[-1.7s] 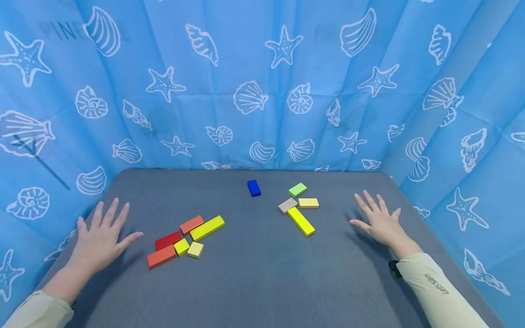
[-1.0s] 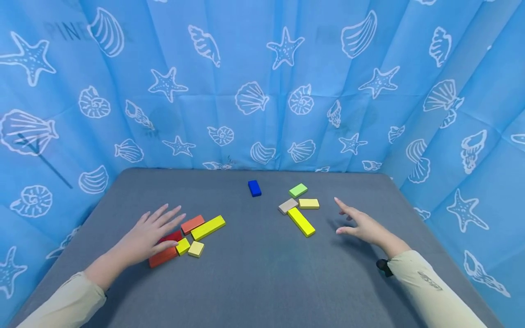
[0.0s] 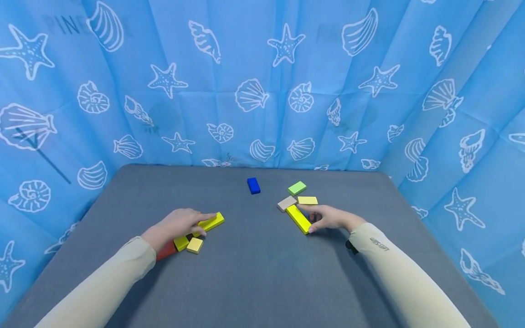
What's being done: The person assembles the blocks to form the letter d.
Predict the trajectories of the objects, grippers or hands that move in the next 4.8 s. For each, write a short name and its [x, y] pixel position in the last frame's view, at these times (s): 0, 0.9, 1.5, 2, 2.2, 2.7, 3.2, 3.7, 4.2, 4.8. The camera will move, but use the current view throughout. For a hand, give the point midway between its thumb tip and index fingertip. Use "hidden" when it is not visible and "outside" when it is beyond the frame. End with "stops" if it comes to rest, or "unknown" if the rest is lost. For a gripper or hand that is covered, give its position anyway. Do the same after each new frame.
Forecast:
long yellow block: [299, 219] [297, 221] [296, 227] [268, 251] [266, 251] [265, 258] stops
long yellow block: [208, 224] [210, 222] [210, 222] [210, 222] [210, 222] [210, 222] [216, 220] [245, 223] [247, 224] [261, 224]
left hand: [216, 225] [217, 225] [217, 225] [217, 224] [218, 224] [220, 222] [226, 221] [257, 216] [252, 229] [265, 230]
right hand: [307, 219] [301, 219] [299, 228] [272, 250] [269, 251] [268, 266] unknown

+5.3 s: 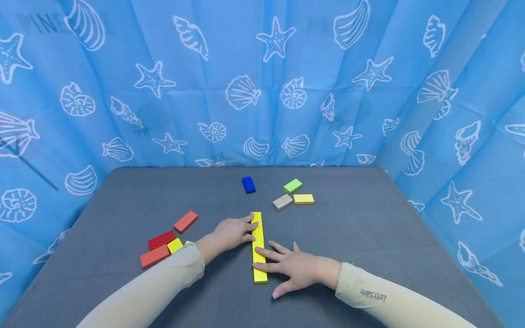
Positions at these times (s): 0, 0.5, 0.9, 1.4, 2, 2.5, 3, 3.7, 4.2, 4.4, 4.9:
pale yellow rectangular block: [304, 199] [304, 199] [304, 199] [304, 199] [304, 199] [302, 200] [289, 188] [257, 205] stops
left hand: [262, 233] [263, 235] [266, 245] [265, 253] stops

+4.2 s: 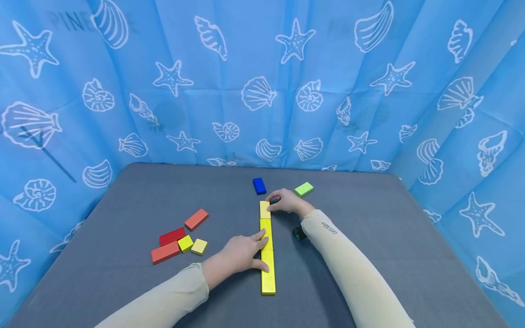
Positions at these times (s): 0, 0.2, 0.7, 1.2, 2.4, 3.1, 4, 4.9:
left hand: [275, 255] [275, 255] [275, 256] [274, 256] [274, 256] [269, 255] [291, 210] [300, 214]
right hand: [272, 206] [272, 206] [266, 181] [265, 186] [269, 191] [282, 200] [269, 266] unknown

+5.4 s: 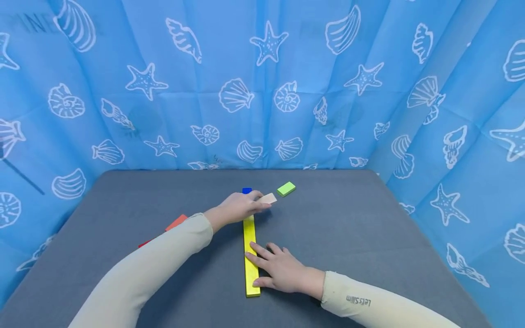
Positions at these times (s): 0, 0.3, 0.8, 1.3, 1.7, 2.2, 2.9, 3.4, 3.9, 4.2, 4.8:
beige block: [266, 200] [242, 209] [228, 221] stops
light green block: [286, 189] [286, 189] [286, 189] [286, 189] [286, 189] [286, 189] [286, 189] [284, 194] [282, 197] [281, 198] [269, 201]
left hand: [271, 211] [244, 218] [232, 229] [236, 226] [236, 226] [239, 219] [285, 203] [284, 206] [289, 207] [286, 207] [275, 211]

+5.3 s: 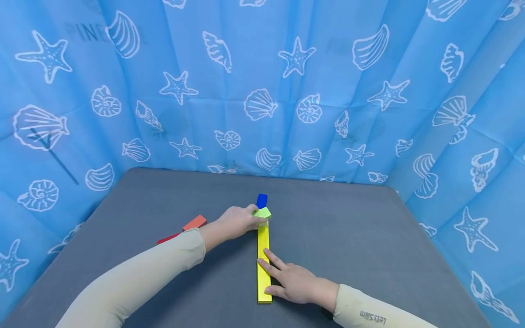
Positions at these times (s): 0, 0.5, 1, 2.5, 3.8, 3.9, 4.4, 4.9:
light green block: [262, 213] [237, 222] [225, 230] stops
left hand: [268, 225] [243, 235] [230, 240] [249, 212] [260, 208] [260, 208] [226, 231] [184, 250]

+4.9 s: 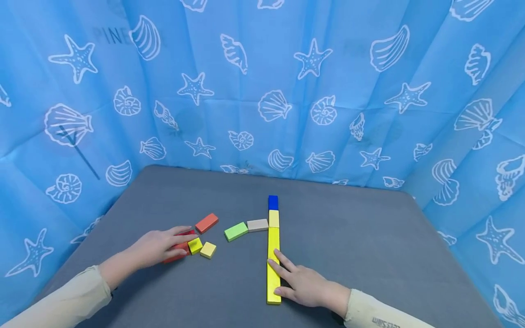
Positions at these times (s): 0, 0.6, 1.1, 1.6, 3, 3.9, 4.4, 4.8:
orange block: [176, 254] [176, 253] [197, 260] [214, 256] [217, 246] stops
small pale yellow square block: [208, 250] [208, 250] [208, 250] [210, 243] [203, 234] stops
left hand: [197, 247] [183, 256] [201, 265] [220, 265] [226, 253] [214, 225] stops

